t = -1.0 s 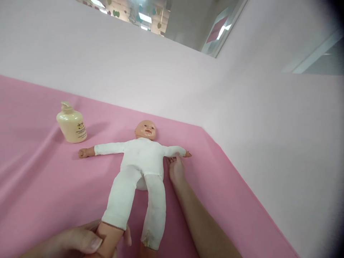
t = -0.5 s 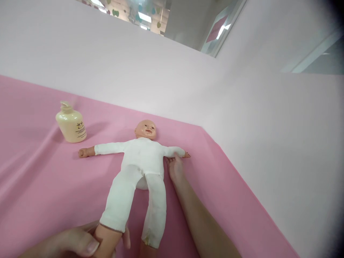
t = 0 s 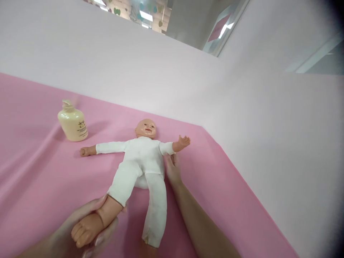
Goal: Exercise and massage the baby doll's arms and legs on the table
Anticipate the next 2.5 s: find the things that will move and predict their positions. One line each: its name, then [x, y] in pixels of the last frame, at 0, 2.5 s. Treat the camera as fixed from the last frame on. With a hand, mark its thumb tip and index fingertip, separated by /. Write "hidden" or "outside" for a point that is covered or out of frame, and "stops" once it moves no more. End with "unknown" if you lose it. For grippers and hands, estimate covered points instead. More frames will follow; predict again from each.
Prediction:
left hand: [123, 194]/[130, 199] [110, 197]/[116, 206]
right hand: [167, 153]/[167, 144] [174, 150]/[174, 145]

